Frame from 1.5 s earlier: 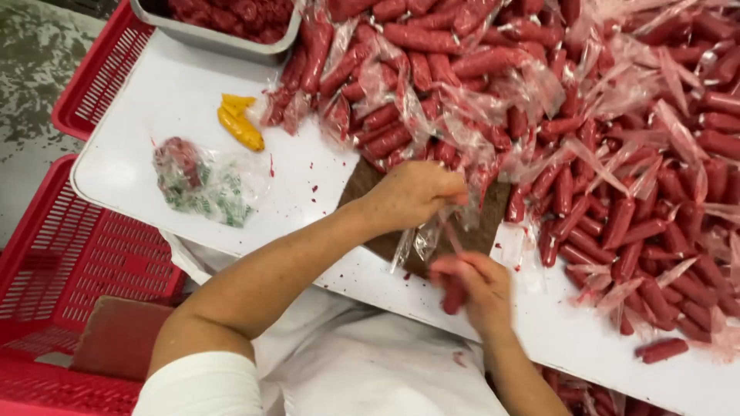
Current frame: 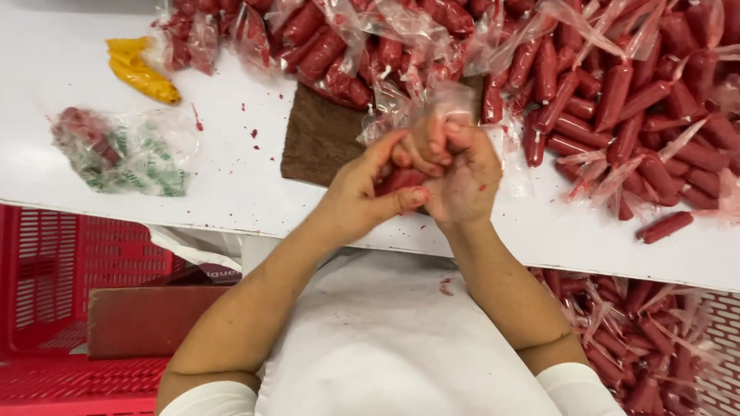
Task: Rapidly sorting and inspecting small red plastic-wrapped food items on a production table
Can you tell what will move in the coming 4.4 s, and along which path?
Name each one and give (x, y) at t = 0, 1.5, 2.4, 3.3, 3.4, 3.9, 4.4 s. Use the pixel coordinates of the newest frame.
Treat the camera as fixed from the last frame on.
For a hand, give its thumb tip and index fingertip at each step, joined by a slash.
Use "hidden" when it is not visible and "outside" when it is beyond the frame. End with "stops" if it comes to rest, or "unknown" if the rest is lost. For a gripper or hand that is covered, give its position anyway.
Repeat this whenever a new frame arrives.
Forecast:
red sausage in clear plastic: (400, 181) (315, 192) (146, 220) (429, 197) (437, 200) (401, 205) (429, 169)
left hand: (429, 203)/(415, 134) (345, 222)/(331, 119) (180, 150)/(173, 144) (448, 162)/(450, 171) (451, 185)/(451, 192) (375, 263)/(380, 277) (446, 218)/(442, 234)
right hand: (452, 120)/(438, 147) (337, 190)/(321, 173) (97, 50)/(54, 7) (430, 196)/(429, 217) (442, 193)/(441, 215) (398, 245)/(384, 254) (451, 200)/(444, 202)

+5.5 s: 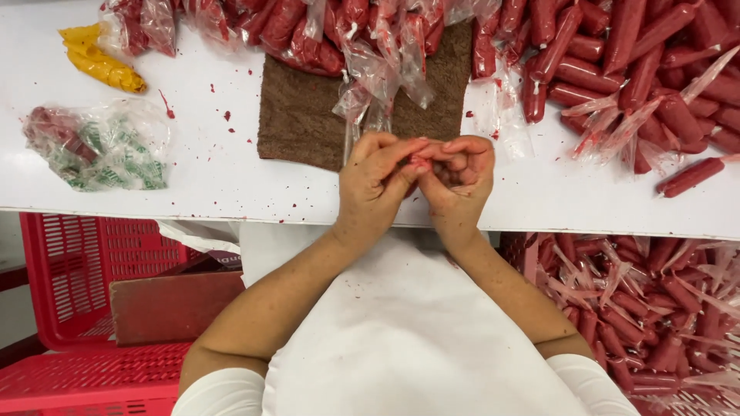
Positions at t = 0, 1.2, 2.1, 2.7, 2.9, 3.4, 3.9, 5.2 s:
red sausage in clear plastic: hidden hidden (400, 158) (346, 172) (326, 169) (277, 161) (132, 209) (404, 245)
left hand: (422, 163)/(420, 138) outside (400, 171)/(389, 162) (359, 193)/(363, 142) (367, 186)/(355, 118) (313, 190)/(304, 137) (132, 201)/(151, 201) (362, 227)/(365, 235)
right hand: (415, 161)/(450, 152) (516, 262)/(515, 223) (445, 168)/(452, 103) (367, 160)/(376, 156) (337, 163)/(347, 161) (307, 149)/(299, 129) unknown

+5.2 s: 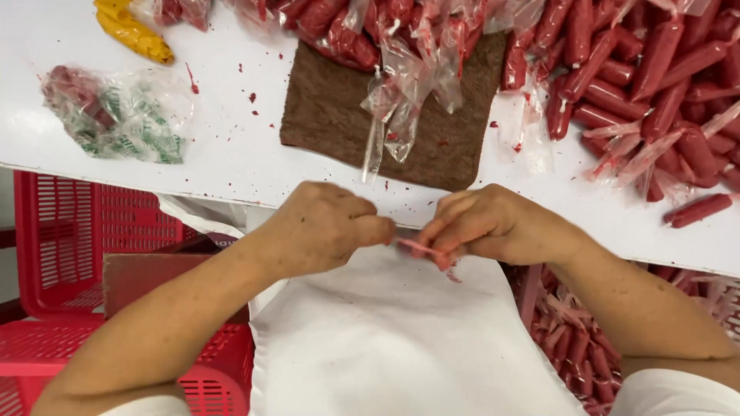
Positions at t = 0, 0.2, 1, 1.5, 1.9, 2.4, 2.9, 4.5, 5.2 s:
red sausage in clear plastic: (425, 248) (405, 199) (438, 170) (484, 205) (516, 230) hidden hidden hidden hidden
red sausage in clear plastic: hidden hidden hidden hidden hidden outside (387, 150) (128, 188) (377, 157)
left hand: (384, 227)/(386, 235) (430, 207)/(431, 219) (446, 196)/(428, 167) (456, 182)/(465, 183) (479, 50)/(521, 34) outside (397, 165)/(400, 166) (127, 184)/(145, 175) (173, 219)/(249, 146)
right hand: (437, 247)/(429, 256) (456, 189)/(457, 189) (432, 169)/(432, 160) (443, 183)/(449, 148) (514, 226)/(504, 217) (488, 203)/(489, 140) (586, 91)/(594, 78) outside (373, 150)/(376, 161)

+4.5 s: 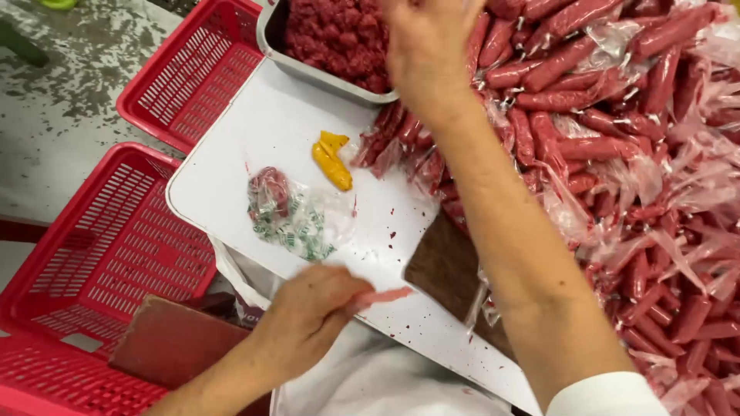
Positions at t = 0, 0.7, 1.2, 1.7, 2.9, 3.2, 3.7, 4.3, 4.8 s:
red sausage in clear plastic: (358, 300) (511, 326) outside (559, 352) (523, 363) hidden hidden hidden hidden
red sausage in clear plastic: hidden hidden hidden hidden hidden hidden (556, 269) (558, 307) (509, 320)
left hand: (365, 299)/(371, 294) (463, 367)/(492, 318) (507, 391)/(491, 384) (557, 337)/(553, 329) (557, 336)/(566, 340) (602, 170)/(612, 127) (540, 290)/(536, 260) (565, 322)/(546, 303) (527, 337)/(548, 278)
right hand: (417, 31)/outside (512, 321)/(506, 327) outside (554, 345)/(552, 353) (523, 340)/(516, 333) outside (653, 270)/(631, 257) (600, 338)/(618, 296) (539, 299)/(531, 303)

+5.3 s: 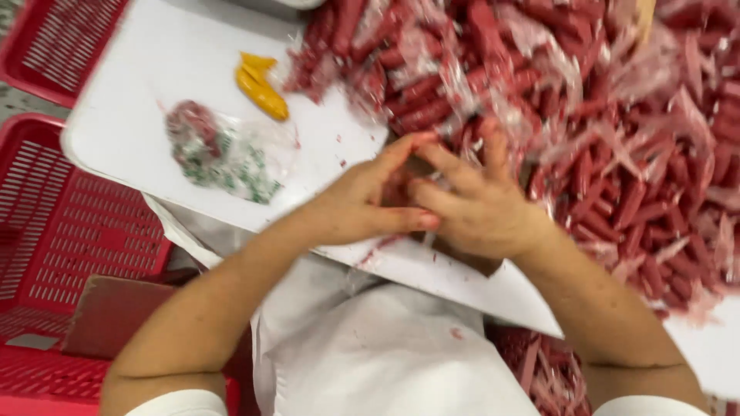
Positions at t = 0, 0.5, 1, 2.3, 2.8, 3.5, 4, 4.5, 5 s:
red sausage in clear plastic: (384, 216) (284, 209) (360, 143) (514, 222) (506, 253) hidden hidden hidden hidden
thin red sausage in clear plastic: hidden (411, 207) (411, 207) (411, 207) (411, 207) (411, 207) (419, 198) (462, 252) (450, 247)
left hand: (420, 229)/(429, 141) (296, 208)/(307, 210) (379, 108)/(391, 108) (518, 264)/(517, 274) (520, 280)/(512, 244) (527, 257)/(539, 263) (400, 219)/(431, 218) (480, 260)/(470, 259) (472, 264)/(441, 262)
right hand: (446, 193)/(428, 189) outside (396, 167)/(380, 135) (533, 249)/(527, 253) (503, 255)/(502, 254) (495, 248)/(493, 245) outside/(600, 390) (537, 230)/(526, 217) (498, 248)/(484, 241)

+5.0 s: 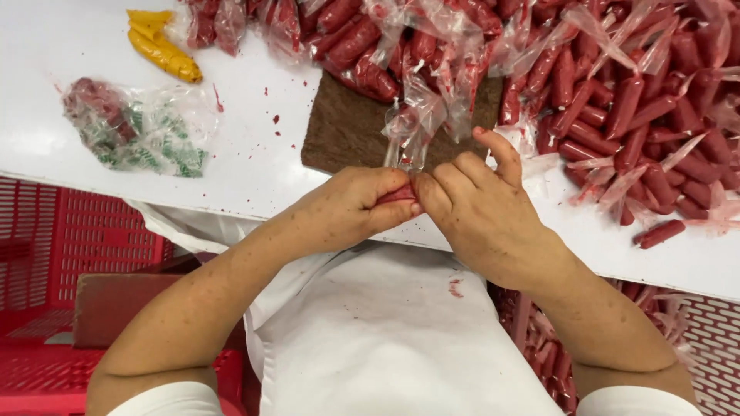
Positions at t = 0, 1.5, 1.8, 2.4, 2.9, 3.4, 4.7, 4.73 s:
thin red sausage in clear plastic: (397, 194) hidden (342, 160) (387, 216) (414, 182) (442, 185) hidden hidden
left hand: (418, 210)/(382, 213) (178, 52)/(186, 47) (300, 102)/(311, 116) (362, 270)/(368, 279) (449, 216)/(455, 229) (452, 215)/(451, 164) outside outside
right hand: (442, 187)/(427, 182) (220, 60)/(190, 59) (342, 134)/(342, 151) (390, 262)/(375, 261) (461, 204)/(458, 208) (450, 187)/(443, 191) (617, 339)/(609, 333) (620, 333)/(604, 328)

